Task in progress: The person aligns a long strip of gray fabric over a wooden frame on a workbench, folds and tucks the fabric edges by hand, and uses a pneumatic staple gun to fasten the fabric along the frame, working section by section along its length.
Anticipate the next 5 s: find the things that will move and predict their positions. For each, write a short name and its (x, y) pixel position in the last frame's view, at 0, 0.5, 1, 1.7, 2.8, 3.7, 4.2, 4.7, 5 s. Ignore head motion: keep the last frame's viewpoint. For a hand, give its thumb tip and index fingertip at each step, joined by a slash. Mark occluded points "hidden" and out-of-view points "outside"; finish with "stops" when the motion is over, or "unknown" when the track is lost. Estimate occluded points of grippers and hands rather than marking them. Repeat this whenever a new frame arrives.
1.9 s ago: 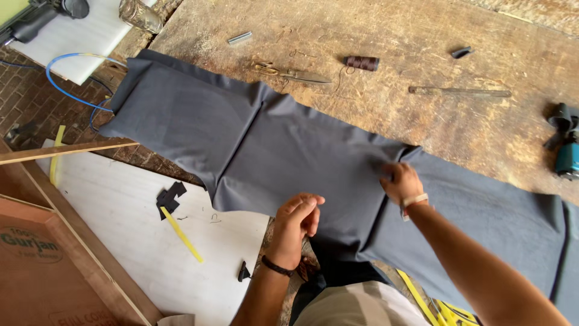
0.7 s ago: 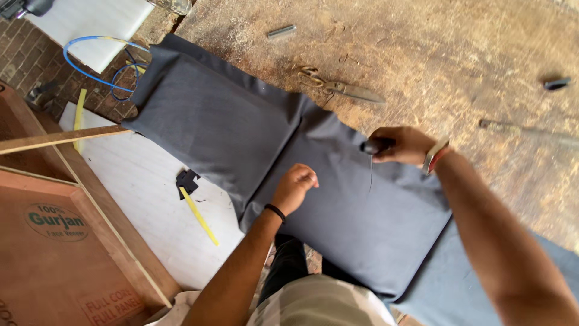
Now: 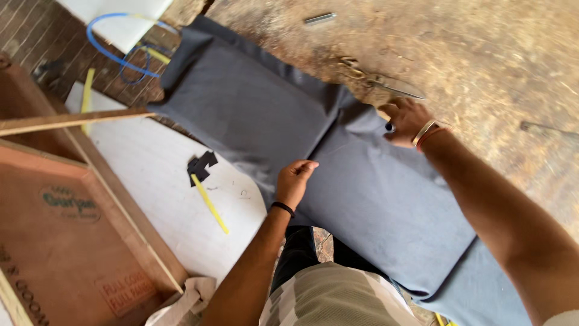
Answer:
brown thread spool: (394, 121) (351, 119) (367, 105) stops
length of brown thread: (350, 174) (304, 146) (302, 162) (308, 145) (401, 182) (473, 161) (411, 128) (343, 84) (338, 88)
left hand: (312, 162)/(316, 165) (255, 205)/(258, 204) (294, 171)/(302, 175) (260, 211)/(264, 208) (409, 201)/(417, 176) (371, 92)/(375, 99) (380, 94)/(381, 104) (323, 55)/(327, 62) (278, 59)/(282, 62)
right hand: (380, 135)/(373, 113) (331, 119)/(331, 118) (307, 155)/(307, 155) (342, 80)/(347, 82) (411, 189)/(411, 181) (569, 217)/(567, 221) (454, 174)/(474, 152) (359, 109)/(355, 112) (396, 116)/(392, 120)

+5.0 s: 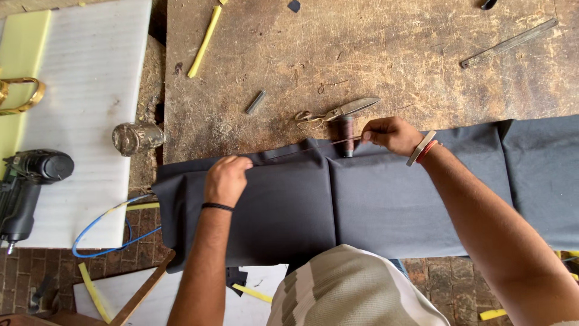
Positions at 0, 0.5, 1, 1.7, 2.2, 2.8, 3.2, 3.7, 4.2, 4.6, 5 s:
large metal scissors: (334, 113) (334, 113) (334, 113) (334, 113) (338, 112) (361, 116) (389, 185) (358, 203) (356, 214) (366, 226) (393, 230)
length of brown thread: (306, 149) (267, 153) (237, 184) (239, 185) (235, 189) (236, 190) (247, 193) (246, 198) (239, 202) (243, 204) (268, 214)
left hand: (243, 164)/(248, 164) (174, 187)/(175, 186) (283, 156)/(279, 140) (299, 160)/(297, 166) (296, 160)/(297, 162) (304, 166)/(306, 165) (323, 159)/(324, 160) (324, 156)/(326, 157) (316, 156)/(318, 151) (324, 165)/(326, 160) (355, 172)/(356, 166)
right hand: (366, 138)/(363, 141) (353, 117)/(352, 123) (305, 152)/(306, 155) (299, 160)/(304, 166) (292, 107)/(299, 109) (342, 109)/(345, 111) (392, 202)/(394, 222) (362, 233)/(372, 246) (371, 244)/(377, 257) (377, 254)/(383, 267) (410, 261)/(415, 272)

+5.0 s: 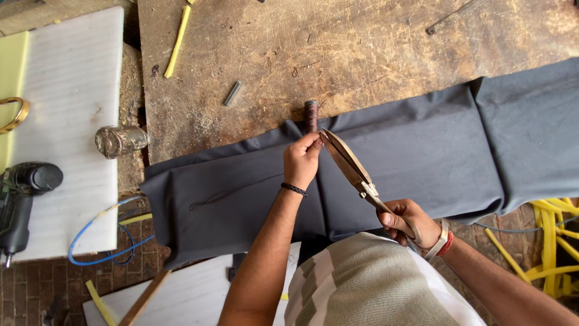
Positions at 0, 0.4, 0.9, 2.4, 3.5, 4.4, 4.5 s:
large metal scissors: (367, 190) (441, 167) (485, 153) (499, 160) (497, 188) (462, 183) (453, 181)
length of brown thread: (241, 187) (306, 176) (379, 179) (460, 178) (419, 144) (400, 155) (390, 155)
left hand: (321, 136)/(322, 131) (378, 134)/(380, 131) (439, 124)/(447, 123) (469, 179)/(464, 185) (419, 138)/(417, 132) (403, 140)/(400, 135) (391, 141)/(387, 138)
right hand: (382, 214)/(391, 226) (442, 197)/(450, 207) (477, 176)/(468, 147) (483, 177)/(477, 183) (528, 217)/(522, 225) (485, 210)/(491, 218) (474, 208)/(481, 217)

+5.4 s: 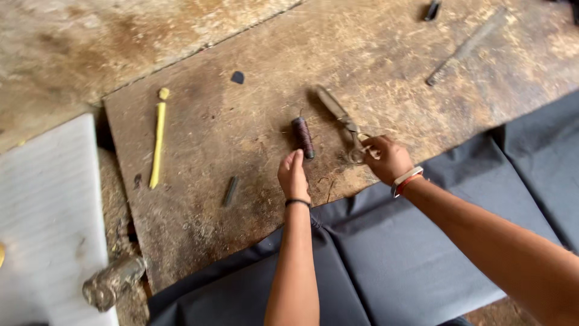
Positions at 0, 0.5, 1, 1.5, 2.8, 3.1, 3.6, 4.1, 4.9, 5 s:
length of brown thread: (438, 217) (441, 203) (518, 83) (520, 84) outside outside outside outside hidden hidden
length of brown thread: hidden hidden hidden hidden (559, 114) (559, 114) (559, 114) (559, 114) (550, 145) (548, 149)
left hand: (303, 150)/(299, 152) (392, 149)/(404, 140) (403, 106)/(400, 92) (383, 113)/(374, 107) outside outside outside outside (571, 141)/(560, 123) (575, 160)/(560, 137)
right hand: (362, 154)/(364, 142) (460, 180)/(451, 186) outside/(564, 60) outside outside outside outside outside outside outside

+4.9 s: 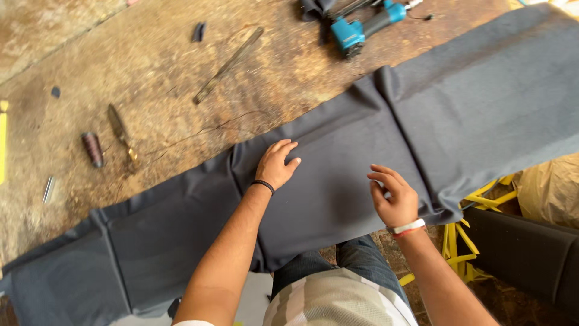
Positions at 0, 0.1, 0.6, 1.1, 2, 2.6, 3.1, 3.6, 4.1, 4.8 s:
length of brown thread: (249, 166) (248, 170) (241, 187) (254, 240) (252, 223) (257, 223) (253, 224) hidden hidden hidden
length of brown thread: (208, 129) (208, 129) (208, 129) (208, 129) (208, 129) (208, 129) (208, 129) (208, 129) (208, 129) (224, 132)
left hand: (297, 159)/(294, 142) (291, 177)/(284, 155) (258, 216)/(257, 215) (234, 223)/(235, 218) (241, 165)/(238, 159) (241, 169)/(238, 165) (228, 162)/(223, 147) (191, 205)/(190, 201) (175, 217)/(176, 212) (182, 145)/(183, 146)
right hand: (372, 182)/(370, 174) (346, 183)/(342, 178) (256, 224)/(259, 208) (273, 257)/(275, 256) (272, 298)/(270, 283) (274, 291)/(275, 280) (274, 297)/(279, 283) outside outside (209, 244)/(215, 243)

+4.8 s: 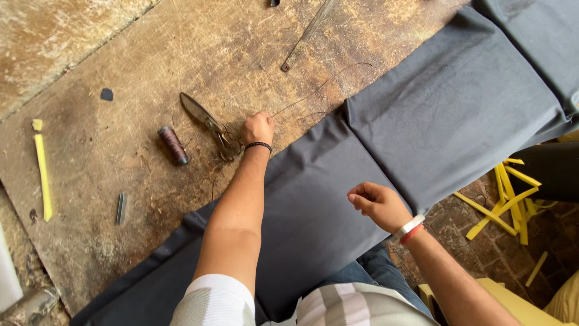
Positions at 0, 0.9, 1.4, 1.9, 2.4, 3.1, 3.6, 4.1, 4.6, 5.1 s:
length of brown thread: (312, 93) (299, 295) (232, 287) (237, 261) (244, 275) (243, 280) hidden hidden hidden hidden
left hand: (270, 116)/(269, 118) (282, 293)/(280, 287) (207, 240)/(204, 239) (220, 216)/(214, 211) (219, 217)/(211, 213) (211, 215)/(204, 211) (283, 289)/(288, 278) (332, 299)/(336, 291) (453, 251)/(456, 246) (499, 228)/(501, 225)
right hand: (353, 198)/(351, 199) (322, 290)/(316, 284) outside/(267, 317) (269, 310)/(264, 296) outside/(279, 321) outside/(281, 325) outside outside outside outside

